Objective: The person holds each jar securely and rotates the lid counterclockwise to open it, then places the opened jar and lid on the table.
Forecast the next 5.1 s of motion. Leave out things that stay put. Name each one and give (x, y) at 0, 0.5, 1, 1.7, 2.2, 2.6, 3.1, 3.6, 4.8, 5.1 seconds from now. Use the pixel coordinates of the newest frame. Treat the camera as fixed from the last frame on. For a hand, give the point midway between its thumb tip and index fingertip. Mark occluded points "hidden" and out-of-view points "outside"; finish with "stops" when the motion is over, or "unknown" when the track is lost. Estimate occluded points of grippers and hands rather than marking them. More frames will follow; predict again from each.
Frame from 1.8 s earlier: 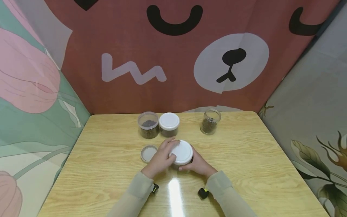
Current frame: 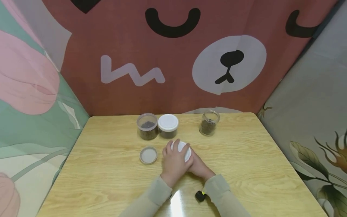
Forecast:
clear plastic jar of brown tea leaves: hidden (189, 162) (189, 162) (189, 162) (189, 161) hidden hidden hidden (183, 158) (181, 156)
white screw lid: (181, 151) (181, 151) (181, 151) (181, 152) (181, 152) (181, 152) (180, 151) (180, 151) (175, 146) (172, 149)
left hand: (192, 150) (193, 162) (194, 153) (192, 160) (192, 159) (193, 153) (192, 149) (192, 147) (184, 143) (178, 142)

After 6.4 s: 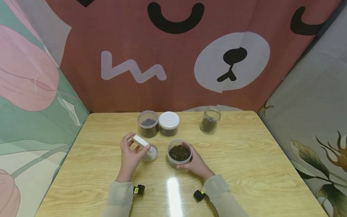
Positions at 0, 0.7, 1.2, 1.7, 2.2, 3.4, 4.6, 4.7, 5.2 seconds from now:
white screw lid: (141, 143) (124, 149) (124, 150) (127, 150) stops
left hand: (143, 140) (125, 148) (125, 152) (127, 153) (125, 155) (125, 157) (150, 149) (155, 150) (173, 155)

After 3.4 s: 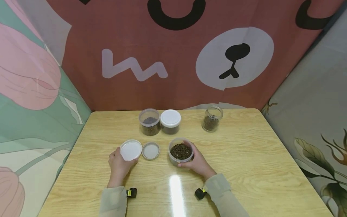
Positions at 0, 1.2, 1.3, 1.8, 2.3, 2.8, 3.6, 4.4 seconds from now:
clear plastic jar of brown tea leaves: (181, 153) (181, 152) (181, 152) (181, 152) (181, 152) (181, 151) (186, 143) (192, 131)
left hand: (127, 155) (151, 148) (157, 149) (174, 153) (177, 153) (177, 152) (183, 144) (186, 134)
right hand: (182, 153) (182, 153) (182, 152) (182, 153) (183, 152) (183, 152) (189, 144) (196, 133)

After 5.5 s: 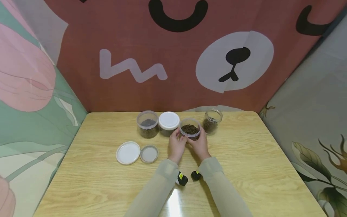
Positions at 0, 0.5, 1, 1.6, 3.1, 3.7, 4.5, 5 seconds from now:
clear plastic jar with dark contents: (169, 130) (169, 130) (169, 130) (169, 130) (169, 130) (169, 130) (172, 140) (175, 146)
white screw lid: (169, 120) (169, 120) (169, 120) (169, 120) (169, 120) (169, 120) (173, 129) (174, 135)
left hand: (184, 132) (185, 132) (188, 134) (188, 136) (165, 128) (165, 129) (170, 138) (167, 138)
right hand: (194, 131) (194, 129) (194, 127) (194, 127) (182, 129) (178, 125) (183, 132) (185, 138)

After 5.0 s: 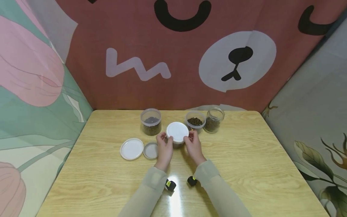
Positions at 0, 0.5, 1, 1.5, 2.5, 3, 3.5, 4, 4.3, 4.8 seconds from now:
clear plastic jar with dark contents: (177, 143) (179, 150) (179, 156) (180, 158) (180, 159) (186, 158) (187, 158) hidden hidden hidden
white screw lid: (177, 132) (179, 138) (179, 143) (180, 146) stops
left hand: (170, 135) (173, 137) (173, 141) (174, 142) (179, 143) (193, 153) (193, 152) (193, 152) (194, 148) (194, 147)
right hand: (187, 136) (189, 140) (189, 145) (183, 151) stops

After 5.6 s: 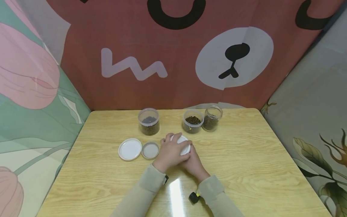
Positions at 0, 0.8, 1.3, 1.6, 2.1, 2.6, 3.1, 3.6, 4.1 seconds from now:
left hand: (192, 148) (191, 147) (190, 151) (192, 147) (191, 142) (191, 141) (194, 147) (190, 151) (191, 145)

